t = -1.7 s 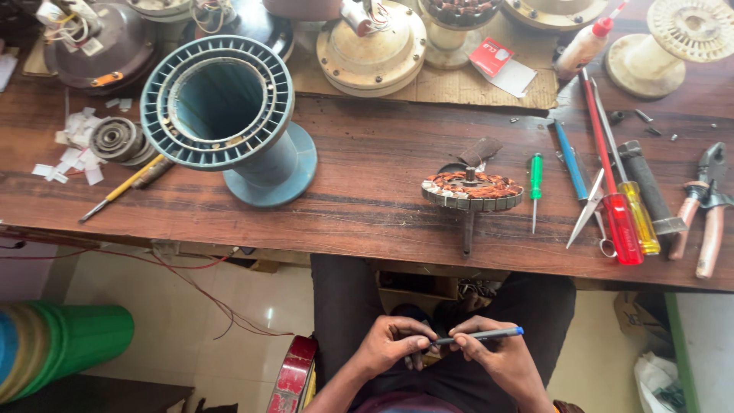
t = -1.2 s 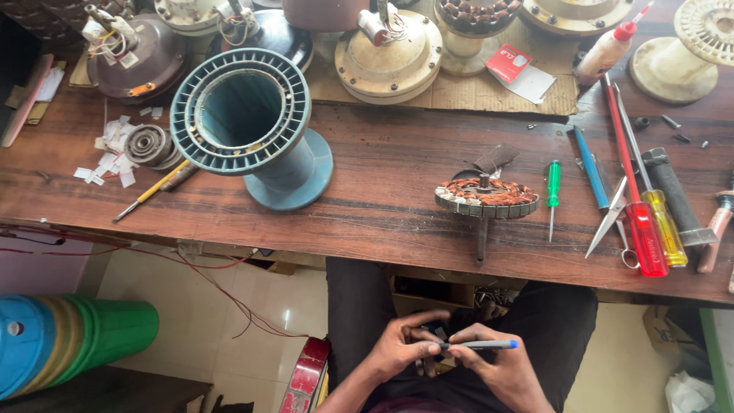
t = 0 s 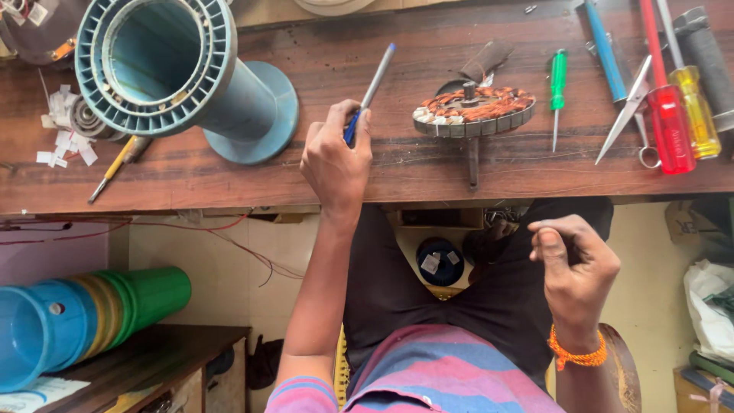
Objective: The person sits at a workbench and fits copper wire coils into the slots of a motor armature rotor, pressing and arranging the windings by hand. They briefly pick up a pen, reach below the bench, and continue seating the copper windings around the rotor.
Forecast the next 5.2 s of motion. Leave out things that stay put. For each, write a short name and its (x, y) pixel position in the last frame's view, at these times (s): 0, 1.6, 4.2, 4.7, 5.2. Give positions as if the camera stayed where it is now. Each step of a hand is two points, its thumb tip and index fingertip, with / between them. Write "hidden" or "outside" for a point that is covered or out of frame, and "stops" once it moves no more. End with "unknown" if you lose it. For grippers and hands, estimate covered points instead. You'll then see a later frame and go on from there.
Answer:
blue capped ballpoint pen: (369, 94) (444, 81) stops
left hand: (365, 115)/(354, 109) (290, 171)/(278, 146) (284, 201)/(284, 165) (290, 204)/(299, 171) (293, 187)/(289, 165)
right hand: (543, 225)/(536, 225) (596, 155)/(587, 153) unknown

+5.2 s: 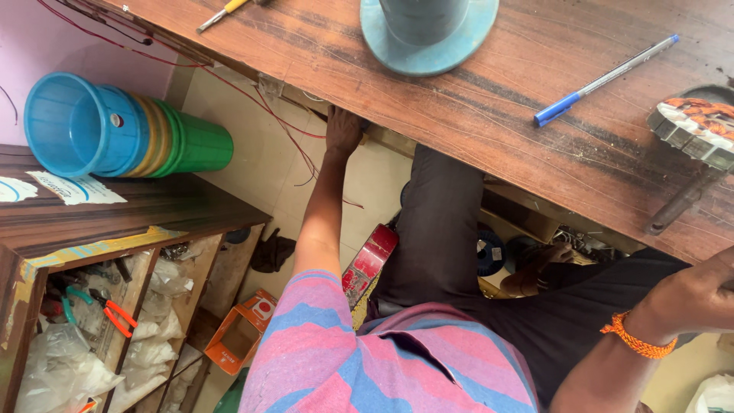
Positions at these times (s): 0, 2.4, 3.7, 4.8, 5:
left hand: (362, 112)/(369, 87) (394, 100)/(382, 61) outside outside outside
right hand: outside/(717, 270) outside/(733, 267) outside (708, 248)/(674, 243) (732, 259)/(706, 253)

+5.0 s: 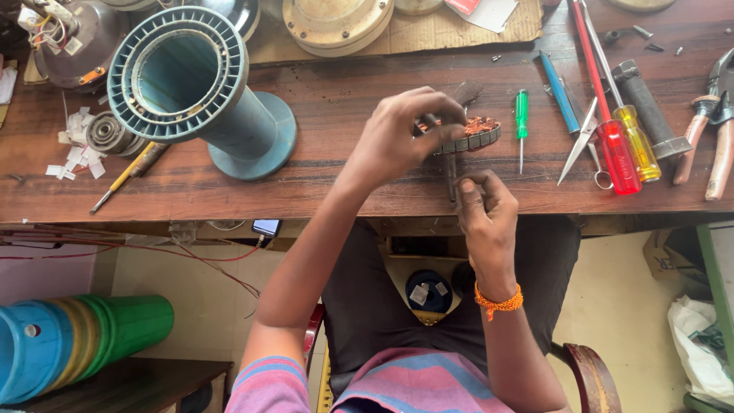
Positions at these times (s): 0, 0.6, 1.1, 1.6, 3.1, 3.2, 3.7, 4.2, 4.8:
left hand: (468, 135)/(464, 118) (458, 155)/(453, 122) (458, 154)/(450, 123) (460, 114)/(468, 108) (468, 148)/(455, 121) (469, 147)/(456, 119) (463, 106)/(471, 98) (445, 121)/(453, 116) (472, 149)/(465, 121)
right hand: (463, 182)/(456, 187) (488, 153)/(489, 150) (462, 105)/(463, 103) (461, 103)/(475, 102) (474, 106)/(475, 101) (467, 102)/(469, 97) (459, 90)/(477, 85) (452, 161)/(462, 165) (525, 160)/(530, 154)

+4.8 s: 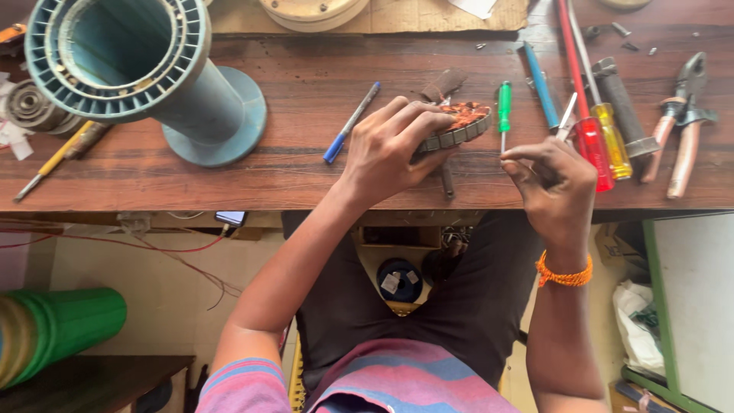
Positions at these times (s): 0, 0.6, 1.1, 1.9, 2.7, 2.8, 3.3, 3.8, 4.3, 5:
left hand: (454, 148)/(448, 119) (448, 152)/(444, 119) (447, 146)/(438, 117) (453, 146)/(440, 116) (466, 131)/(441, 117) (460, 101)/(441, 103) (429, 121)/(438, 112) (447, 156)/(453, 108) (450, 143)/(456, 109) (451, 148)/(449, 110)
right hand: (505, 160)/(510, 155) (460, 95)/(462, 90) (477, 122)/(484, 115) (463, 100)/(469, 94) (452, 89)/(462, 82) (457, 85)/(472, 79) (445, 136)/(459, 135) (455, 162)/(460, 166) (501, 123)/(510, 120) (454, 85)/(462, 77)

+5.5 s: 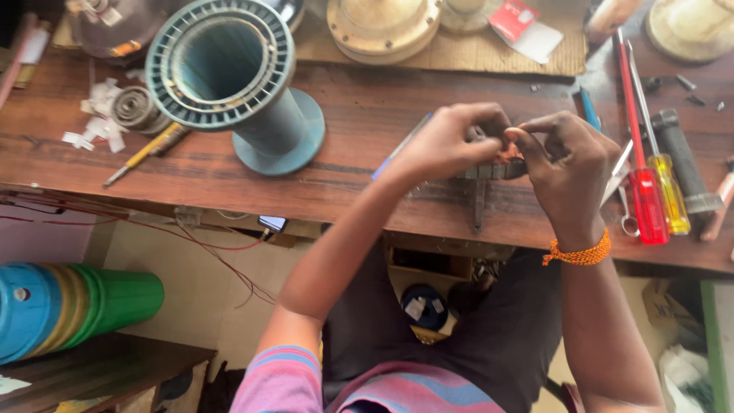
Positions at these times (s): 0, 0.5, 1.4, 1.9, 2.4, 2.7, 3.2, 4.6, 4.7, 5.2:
left hand: (498, 146)/(505, 139) (474, 159)/(486, 148) (490, 187)/(492, 155) (507, 155)/(493, 139) (481, 162)/(487, 150) (482, 178)/(496, 140) (494, 188)/(493, 154) (508, 148)/(511, 143) (499, 148)/(505, 140) (491, 200)/(507, 144)
right hand: (510, 133)/(525, 132) (474, 192)/(482, 196) (526, 152)/(532, 147) (503, 132)/(524, 124) (484, 185)/(493, 182) (478, 200)/(478, 199) (530, 193)/(533, 189) (516, 135)/(535, 142) (511, 157)/(526, 160) (494, 197)/(500, 206)

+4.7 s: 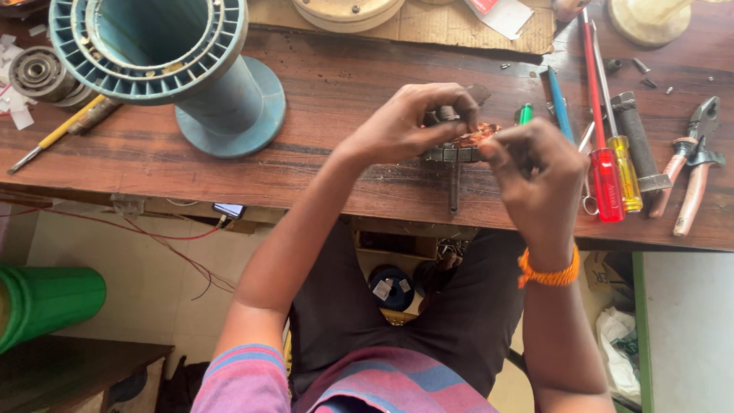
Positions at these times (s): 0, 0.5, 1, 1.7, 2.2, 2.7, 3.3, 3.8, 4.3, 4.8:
left hand: (468, 131)/(474, 122) (461, 185)/(477, 127) (466, 171)/(474, 137) (479, 130)/(455, 124) (454, 137)/(461, 130) (450, 125)/(461, 125) (476, 170)/(493, 115) (462, 170)/(473, 134) (475, 168)/(477, 135) (461, 174)/(469, 134)
right hand: (481, 140)/(496, 144) (461, 181)/(467, 190) (514, 162)/(522, 158) (476, 105)/(489, 99) (461, 168)/(470, 165) (454, 178)/(463, 189) (456, 185)/(460, 189) (491, 179)/(496, 178) (510, 144)/(515, 137) (469, 118)/(477, 114)

